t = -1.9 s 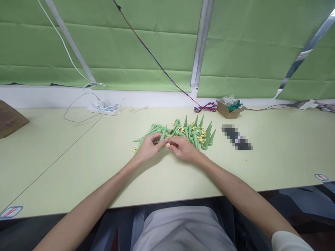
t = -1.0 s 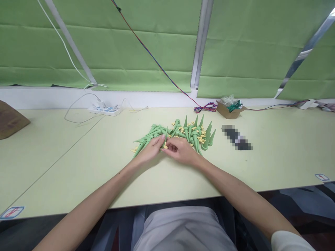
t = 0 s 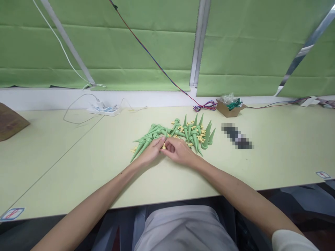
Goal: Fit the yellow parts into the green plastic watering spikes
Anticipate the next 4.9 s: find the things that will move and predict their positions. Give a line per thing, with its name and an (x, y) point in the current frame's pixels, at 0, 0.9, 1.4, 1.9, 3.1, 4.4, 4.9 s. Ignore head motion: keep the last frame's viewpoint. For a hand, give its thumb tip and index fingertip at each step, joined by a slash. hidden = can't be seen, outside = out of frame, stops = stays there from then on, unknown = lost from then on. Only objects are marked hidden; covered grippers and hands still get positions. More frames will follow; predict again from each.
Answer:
green plastic watering spike: (165, 139) (169, 142) (174, 140) (180, 142) (181, 143) (186, 145) (186, 145)
small yellow valve part: (164, 147) (171, 151) (177, 145) hidden hidden hidden hidden
left hand: (169, 137)/(168, 148) (173, 142)/(167, 151) (172, 141)/(167, 152) (170, 143)/(170, 145) (169, 145)/(171, 147) (158, 139)/(160, 138) (155, 144)/(161, 142)
right hand: (162, 150)/(167, 150) (170, 134)/(174, 139) (177, 127)/(181, 134) (179, 128)/(180, 131) (179, 133)/(178, 128) (162, 152)/(166, 158) (162, 153)/(168, 159)

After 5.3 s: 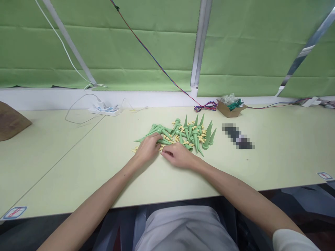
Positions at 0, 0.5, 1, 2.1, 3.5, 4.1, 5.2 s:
green plastic watering spike: hidden hidden (161, 133) (169, 148) stops
left hand: (158, 144)/(164, 142) (159, 142)/(161, 145) (165, 136)/(160, 137) (173, 148)/(168, 143) (164, 138)/(163, 139) (164, 144)/(165, 146) (160, 144)/(162, 147)
right hand: (163, 153)/(169, 160) (163, 154)/(168, 160) (164, 150)/(170, 156) (173, 134)/(179, 143) (177, 134)/(174, 135) (177, 137)/(173, 134) (176, 138)/(173, 136)

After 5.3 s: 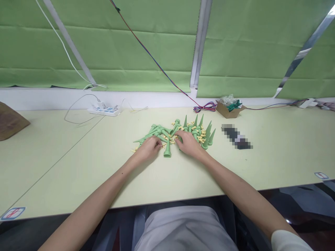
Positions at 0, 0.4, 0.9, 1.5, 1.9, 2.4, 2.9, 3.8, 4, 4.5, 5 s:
small yellow valve part: hidden (162, 143) (163, 135) (166, 136) (168, 138) stops
left hand: (160, 144)/(161, 148) (160, 143)/(160, 146) (162, 136)/(165, 131) (167, 139)/(167, 136) (168, 138)/(164, 141) (168, 136)/(166, 140) (169, 137)/(167, 141) (167, 138)/(166, 139) (169, 142)/(169, 142) (171, 146)/(165, 155) (171, 147)/(165, 155)
right hand: (176, 138)/(172, 136) (176, 138)/(173, 137) (172, 138)/(170, 138) (169, 142)/(164, 139) (168, 141)/(165, 138) (170, 139)/(166, 136) (169, 138)/(169, 141) (173, 134)/(173, 140) stops

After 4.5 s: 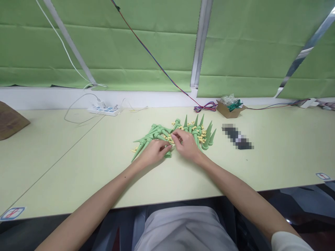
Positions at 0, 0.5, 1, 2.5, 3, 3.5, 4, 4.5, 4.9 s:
green plastic watering spike: (168, 152) (169, 153) (165, 146) (164, 142) (164, 142) (163, 142) (163, 142) (164, 142) (164, 139)
left hand: (171, 146)/(165, 155) (171, 147)/(165, 155) (168, 141)/(170, 137) (168, 134)/(159, 139) (168, 134)/(161, 140) (167, 133)/(161, 140) (167, 135)/(161, 141) (166, 137)/(160, 142) (168, 138)/(162, 143)
right hand: (173, 135)/(174, 140) (172, 135)/(173, 141) (172, 135)/(173, 140) (168, 140)/(170, 146) stops

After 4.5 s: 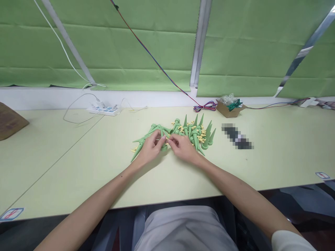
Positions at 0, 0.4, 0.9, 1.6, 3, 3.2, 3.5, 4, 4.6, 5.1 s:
green plastic watering spike: (163, 142) (164, 139) (164, 137) (164, 138) (168, 142) (169, 143) (168, 142) (167, 138) (168, 134) (168, 139)
small yellow valve part: (167, 140) (168, 140) (169, 138) (169, 137) (171, 137) stops
left hand: (166, 136)/(159, 142) (167, 138)/(161, 143) (167, 137)/(166, 141) (166, 132)/(162, 137) (169, 137)/(167, 134) (169, 141)/(167, 133) (170, 143)/(168, 134) (169, 144)/(168, 134) (164, 132)/(163, 134) (167, 132)/(168, 145)
right hand: (168, 140)/(170, 146) (168, 141)/(171, 146) (169, 139)/(172, 144) (170, 137)/(173, 143) (172, 135)/(175, 140) (172, 134)/(175, 140) (172, 135)/(175, 140) (169, 134)/(176, 141) (172, 130)/(176, 137) (171, 133)/(174, 139)

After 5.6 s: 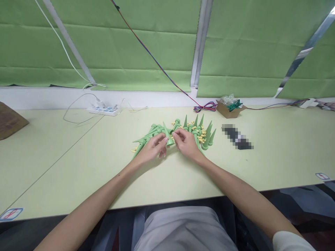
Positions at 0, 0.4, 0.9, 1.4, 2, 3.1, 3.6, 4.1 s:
green plastic watering spike: (167, 134) (168, 132) (169, 135) (170, 134) (169, 137) (171, 143) (171, 142) (168, 138)
left hand: (171, 139)/(166, 145) (169, 141)/(168, 144) (169, 140)/(170, 139) (167, 133)/(168, 138) (169, 134)/(170, 148) (173, 140)/(166, 147) (172, 142)/(168, 144) (171, 143)/(169, 138)

